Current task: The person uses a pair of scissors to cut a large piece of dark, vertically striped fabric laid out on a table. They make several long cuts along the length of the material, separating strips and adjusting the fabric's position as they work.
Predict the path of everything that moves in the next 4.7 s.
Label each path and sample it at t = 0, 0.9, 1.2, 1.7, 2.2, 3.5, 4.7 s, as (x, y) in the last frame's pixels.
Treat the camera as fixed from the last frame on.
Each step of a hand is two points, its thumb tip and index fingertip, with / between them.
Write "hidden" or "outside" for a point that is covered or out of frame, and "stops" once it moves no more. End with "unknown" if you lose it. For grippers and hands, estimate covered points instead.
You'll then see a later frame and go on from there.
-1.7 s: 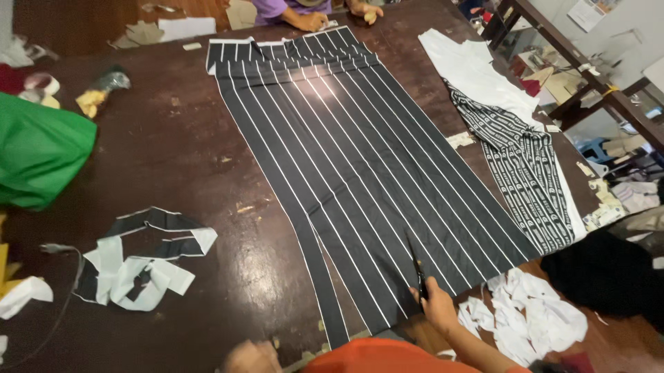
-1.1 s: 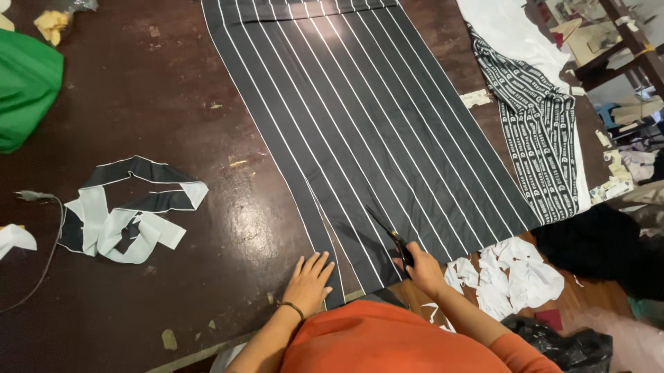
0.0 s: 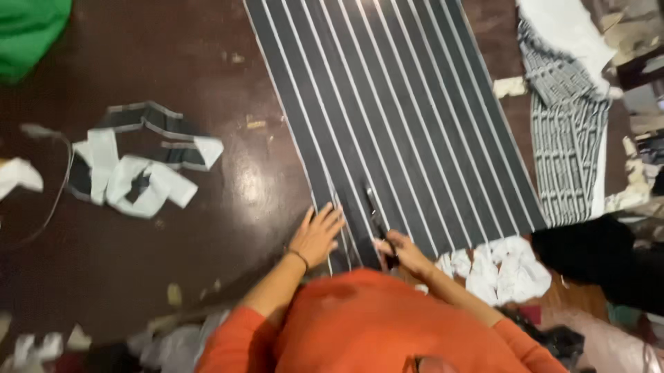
black-handled scissors: (379, 224) (336, 189) (331, 188) (329, 186) (326, 176) (316, 153) (394, 156)
dark fabric with white stripes: (389, 119) (377, 99) (375, 99) (374, 98) (376, 99) (374, 95) (373, 86)
left hand: (336, 243)/(343, 219) (342, 242)/(348, 225) (343, 239)/(346, 227) (342, 241)/(348, 226) (342, 245)/(349, 228) (343, 243)/(349, 224) (311, 193)/(310, 170)
right hand: (373, 242)/(381, 248) (329, 201)/(334, 210) (327, 202)/(336, 211) (326, 202)/(339, 211) (323, 193)/(341, 200) (310, 167)/(318, 178) (388, 178)/(397, 178)

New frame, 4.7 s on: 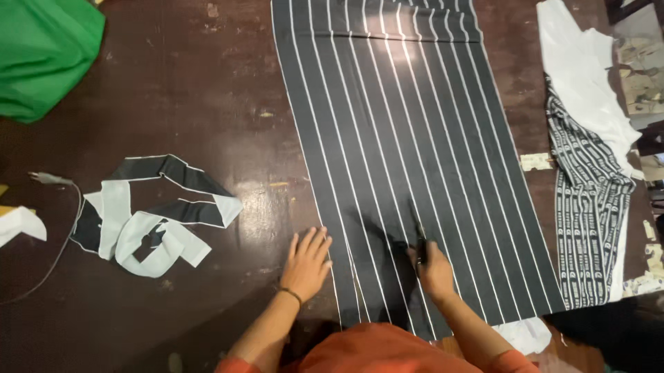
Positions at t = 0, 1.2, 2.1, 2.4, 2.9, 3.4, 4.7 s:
black-handled scissors: (419, 232) (369, 311) (354, 294) (354, 293) (352, 290) (350, 289) (348, 269)
dark fabric with white stripes: (403, 157) (408, 204) (404, 198) (403, 197) (400, 194) (402, 194) (398, 181)
left hand: (331, 266)/(332, 242) (349, 322)/(357, 300) (350, 328)/(350, 310) (349, 332)/(350, 313) (348, 333)/(350, 311) (345, 332)/(348, 312) (341, 327)/(354, 313)
right hand: (412, 255)/(421, 255) (367, 332)/(375, 337) (350, 318)/(358, 324) (347, 317)/(354, 325) (344, 313)/(352, 323) (340, 310)/(350, 322) (339, 288)/(349, 298)

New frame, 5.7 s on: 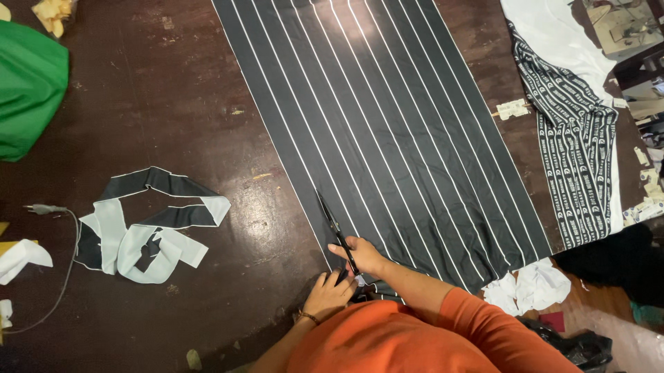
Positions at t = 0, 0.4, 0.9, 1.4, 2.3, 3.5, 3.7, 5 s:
black-handled scissors: (336, 230) (333, 225) (334, 223) (328, 216) (323, 202) (314, 181) (312, 178) (438, 217)
dark fabric with white stripes: (379, 147) (379, 145) (374, 139) (371, 137) (370, 136) (370, 136) (370, 136) (387, 142)
left hand: (350, 289)/(356, 279) (344, 287)/(350, 280) (318, 229)/(310, 204) (317, 228)/(307, 206) (317, 227)/(308, 205) (316, 227)/(307, 205) (316, 227)/(307, 205) (328, 264)/(321, 234)
right hand: (329, 245)/(341, 254) (327, 241)/(337, 248) (326, 238)/(336, 246) (322, 236)/(334, 245) (316, 219)/(328, 230) (306, 197)/(317, 207) (304, 193)/(314, 203) (426, 232)/(437, 229)

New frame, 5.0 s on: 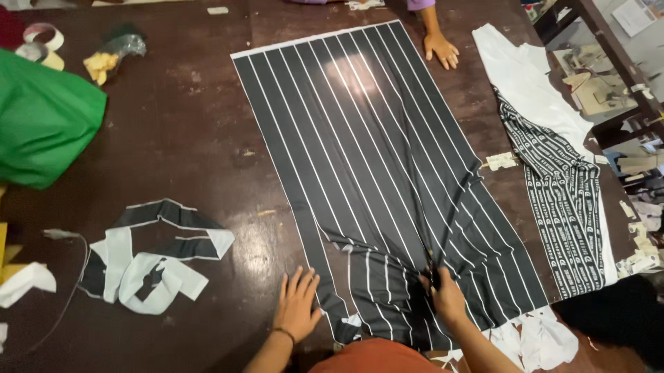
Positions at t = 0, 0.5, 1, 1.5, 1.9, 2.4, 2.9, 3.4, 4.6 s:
black-handled scissors: (433, 265) (409, 300) (362, 316) (356, 308) (349, 297) (351, 299) (353, 300) (342, 292) (333, 290)
dark fabric with white stripes: (384, 192) (384, 212) (379, 211) (381, 205) (384, 196) (391, 194) (382, 197) (375, 199) (376, 199)
left hand: (324, 310)/(319, 279) (328, 333)/(333, 312) (338, 337)/(335, 314) (323, 281)/(308, 250) (321, 278)/(306, 248) (320, 274)/(307, 248) (316, 274)/(303, 247) stops
right hand: (422, 281)/(432, 278) (402, 324)/(413, 316) (356, 334)/(370, 340) (350, 324)/(360, 332) (346, 317)/(346, 317) unknown

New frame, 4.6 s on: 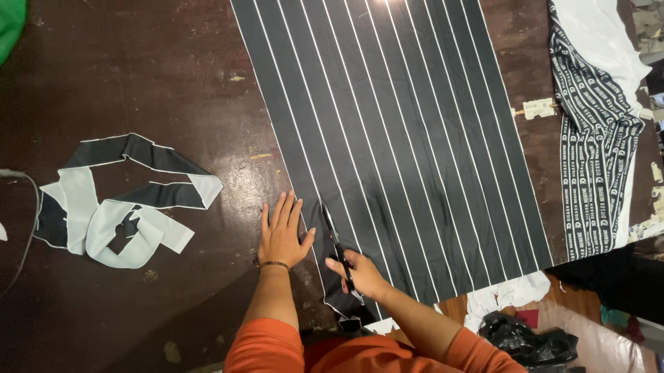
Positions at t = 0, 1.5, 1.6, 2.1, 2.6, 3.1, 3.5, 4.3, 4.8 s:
black-handled scissors: (336, 245) (329, 224) (328, 221) (326, 213) (322, 202) (317, 194) (313, 185) (310, 175) (307, 166)
dark fabric with white stripes: (394, 145) (393, 140) (392, 140) (394, 139) (389, 137) stops
right hand: (327, 263)/(339, 274) (317, 241)/(330, 254) (318, 240)/(330, 253) (315, 232)/(328, 245) (311, 220)/(324, 234) (309, 212)/(318, 220) (305, 202)/(313, 212) (299, 189)/(315, 201) (297, 181)/(314, 193)

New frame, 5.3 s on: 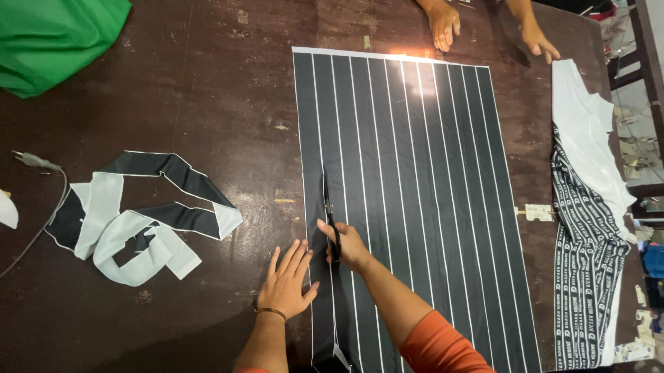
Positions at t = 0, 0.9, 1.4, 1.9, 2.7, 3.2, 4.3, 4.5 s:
black-handled scissors: (330, 212) (329, 197) (422, 247) (437, 309) (335, 275) (330, 267) (328, 263) (328, 259)
dark fabric with white stripes: (409, 207) (410, 204) (410, 212) (411, 241) (405, 235) stops
left hand: (318, 283)/(311, 249) (318, 282)/(311, 249) (321, 286)/(317, 255) (331, 321)/(327, 300) (339, 313)/(337, 288) (337, 312)/(336, 290) (331, 302)/(329, 283) (330, 300)/(327, 283)
right hand: (318, 221)/(326, 236) (317, 208)/(324, 220) (409, 260)/(423, 265) (419, 316)/(435, 323) (329, 291)/(338, 308) (319, 282)/(328, 298) (318, 279)/(325, 292) (318, 272)/(322, 286)

